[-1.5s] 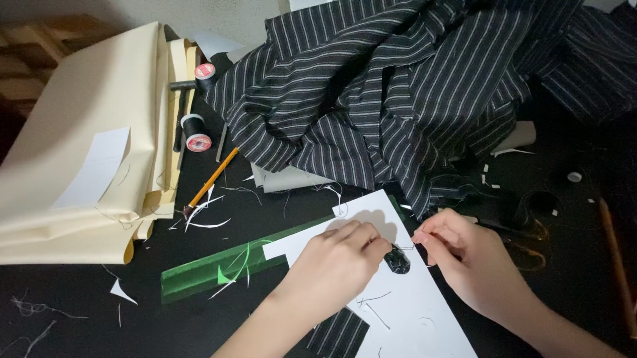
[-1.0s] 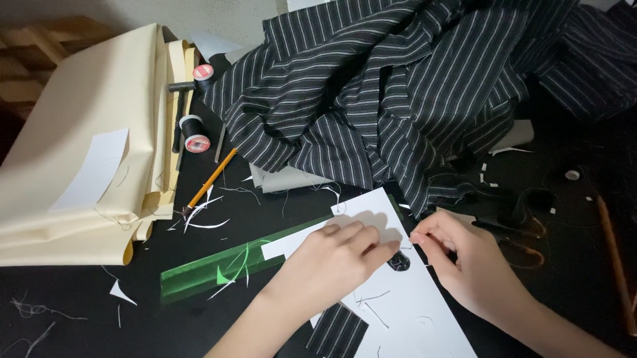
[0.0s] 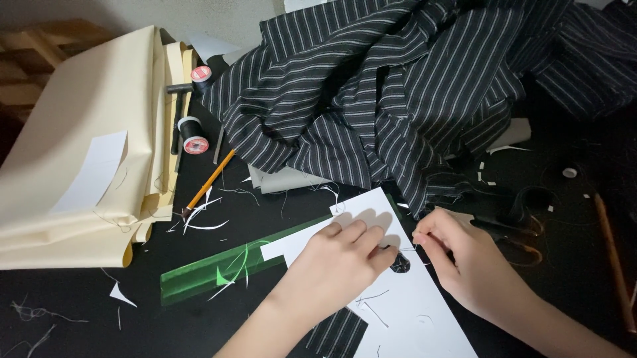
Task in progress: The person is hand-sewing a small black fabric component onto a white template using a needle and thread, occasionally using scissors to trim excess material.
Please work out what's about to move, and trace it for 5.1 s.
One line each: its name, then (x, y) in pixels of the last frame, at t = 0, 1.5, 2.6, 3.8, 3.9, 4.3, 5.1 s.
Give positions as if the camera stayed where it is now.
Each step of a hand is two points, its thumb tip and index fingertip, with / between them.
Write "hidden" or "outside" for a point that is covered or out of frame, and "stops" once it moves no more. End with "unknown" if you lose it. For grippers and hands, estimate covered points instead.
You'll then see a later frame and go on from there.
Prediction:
small oval black fabric piece: (400, 264) (403, 270) (402, 273) (397, 268) (398, 269) (402, 274) (411, 283)
needle with black thread: (409, 249) (440, 256) (440, 224) (407, 260) (407, 260) (416, 263) (407, 271)
left hand: (369, 250)/(386, 242) (387, 262)/(388, 261) (385, 262)/(404, 262) (396, 277)/(379, 263) (395, 284)/(378, 269) (390, 267)/(397, 284) (401, 279)/(394, 274)
right hand: (419, 239)/(422, 250) (453, 250)/(468, 271) (464, 211)/(457, 213) (414, 260)/(414, 273) (414, 259)/(409, 265) (420, 251)/(413, 257) (417, 277)/(418, 276)

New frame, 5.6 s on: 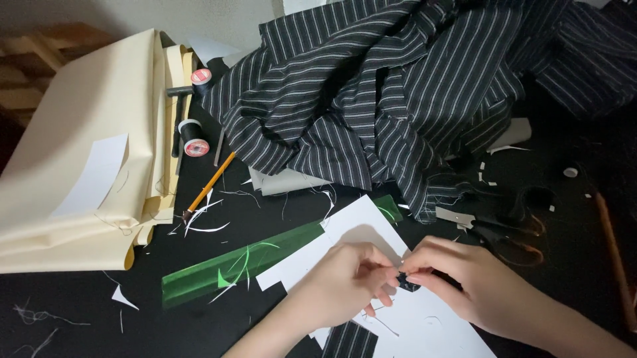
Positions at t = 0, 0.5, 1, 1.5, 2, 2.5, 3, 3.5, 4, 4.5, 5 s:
small oval black fabric piece: (407, 282) (399, 271) (396, 268) (396, 269) (398, 272) (403, 272) (402, 266) (400, 264) (392, 263) stops
needle with black thread: (400, 271) (397, 263) (394, 258) (394, 258) (394, 259) (393, 252) (400, 256) (402, 250) stops
white paper sheet: (397, 304) (398, 298) (398, 298) (398, 298) (398, 298) (398, 298) (398, 298) (395, 295) (391, 290) stops
left hand: (389, 268)/(396, 283) (390, 261)/(393, 271) (386, 254)/(392, 262) (385, 253)/(393, 261) (388, 256)/(390, 262) (385, 235)/(384, 250) (375, 252)/(386, 243) (379, 264)/(383, 267) (356, 255)/(370, 256) (362, 253)/(374, 255) (371, 264)/(392, 252)
right hand: (414, 277)/(402, 276) (414, 274)/(407, 278) (416, 273)/(402, 275) (418, 272)/(398, 267) (417, 272)/(395, 268) (420, 266)/(391, 264) (414, 258)/(406, 266) (417, 243)/(412, 248) (415, 249)/(409, 250) (412, 250)/(409, 254) (412, 250)/(411, 256)

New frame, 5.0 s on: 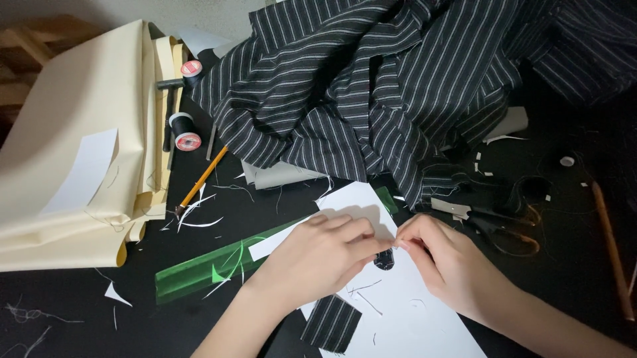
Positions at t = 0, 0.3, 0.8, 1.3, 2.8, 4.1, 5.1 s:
scissors: (475, 217) (475, 217) (475, 217) (475, 217) (485, 222) (489, 284) (474, 282)
needle with black thread: (395, 243) (395, 245) (433, 228) (418, 255) (388, 231) (403, 231) (403, 232)
left hand: (366, 257)/(387, 245) (373, 259)/(385, 246) (381, 271)/(380, 246) (388, 276)/(376, 254) (386, 238)/(390, 229) (383, 273)/(394, 245) (383, 273)/(395, 244)
right hand: (407, 243)/(406, 249) (406, 242)/(408, 248) (447, 220)/(439, 226) (444, 252)/(439, 262) (524, 248)/(519, 239) (525, 312)/(521, 308) (503, 309)/(511, 311)

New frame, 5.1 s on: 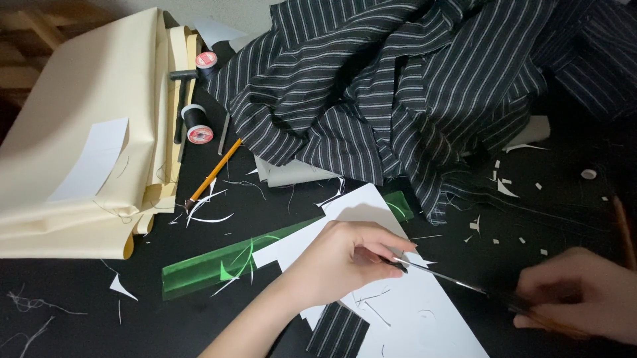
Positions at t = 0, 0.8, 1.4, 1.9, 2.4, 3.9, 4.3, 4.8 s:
small oval black fabric piece: (397, 265) (399, 268) (400, 280) (396, 278) (429, 277) (441, 271) (445, 256) (435, 256)
scissors: (490, 292) (490, 292) (522, 258) (582, 255) stops
needle with black thread: (424, 238) (426, 237) (421, 240) (397, 236) (395, 238) (450, 237) (443, 237) (436, 237)
left hand: (401, 279)/(414, 250) (402, 280)/(415, 249) (395, 286)/(412, 257) (386, 241)/(390, 243) (389, 242)/(391, 247) (451, 281)/(439, 297) (431, 258)/(434, 266) (423, 252)/(419, 263)
right hand: (517, 320)/(526, 323) (515, 320)/(538, 319) (565, 291)/(558, 250) (417, 314)/(416, 283) (441, 268)/(426, 271) (437, 245)/(460, 285) (450, 230)/(417, 234) (443, 236)/(424, 240)

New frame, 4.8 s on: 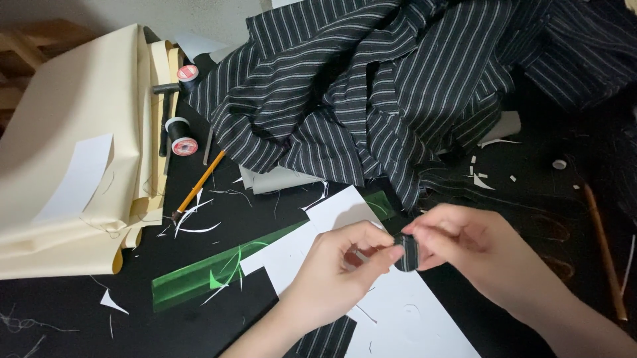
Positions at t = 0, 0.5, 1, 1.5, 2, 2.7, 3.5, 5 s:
small oval black fabric piece: (406, 253) (365, 232) (334, 224) stops
square striped fabric scrap: (327, 338) (327, 338) (327, 338) (324, 333) (287, 276) (408, 296) (409, 318) (427, 320)
small white oval template: (410, 312) (410, 312) (410, 312) (410, 312) (426, 322) (423, 304) (408, 315) (423, 320)
needle with black thread: (396, 234) (393, 235) (389, 240) (392, 244) (392, 244) (392, 244) (392, 244) (430, 219)
left hand: (399, 250)/(395, 261) (356, 222)/(360, 229) (329, 211)/(315, 199) (325, 329)/(308, 312) (282, 269)/(273, 264) (401, 279)/(405, 271) (371, 253)/(364, 236) (413, 212)/(403, 214)
right hand: (418, 233)/(401, 238) (420, 231)/(404, 236) (417, 234)/(405, 237) (407, 337)/(404, 309) (421, 316)/(424, 321) (419, 303)/(429, 304) (394, 312)/(404, 289) (471, 230)/(461, 208)

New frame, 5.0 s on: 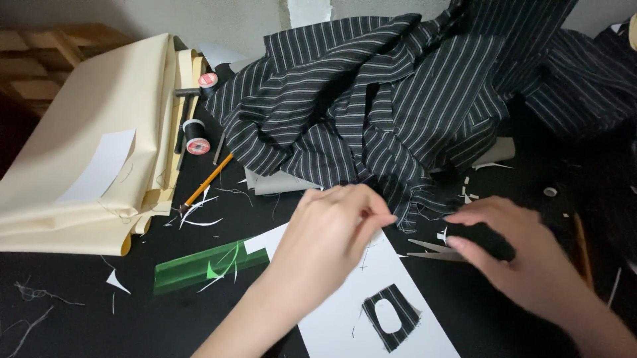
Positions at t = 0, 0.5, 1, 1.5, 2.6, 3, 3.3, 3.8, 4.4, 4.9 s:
needle with black thread: (396, 222) (402, 223) (405, 263) (416, 278) (424, 288) (416, 277) (419, 283) (426, 301) (351, 218) hidden
left hand: (393, 219)/(384, 221) (390, 227)/(390, 221) (382, 245)/(384, 236) (410, 285)/(406, 283) (421, 292)/(421, 312) (413, 280)/(413, 296) (413, 293)/(413, 296) (421, 315)/(421, 301) (311, 211)/(318, 211) (192, 237)/(165, 254)
right hand: (454, 245)/(448, 224) (428, 276)/(413, 294) (435, 269)/(423, 275) (427, 282)/(415, 290) (427, 297)/(417, 308) (421, 305)/(425, 322) (421, 309)/(428, 329) (424, 306)/(423, 319) (424, 306)/(434, 327) (604, 192)/(625, 197)

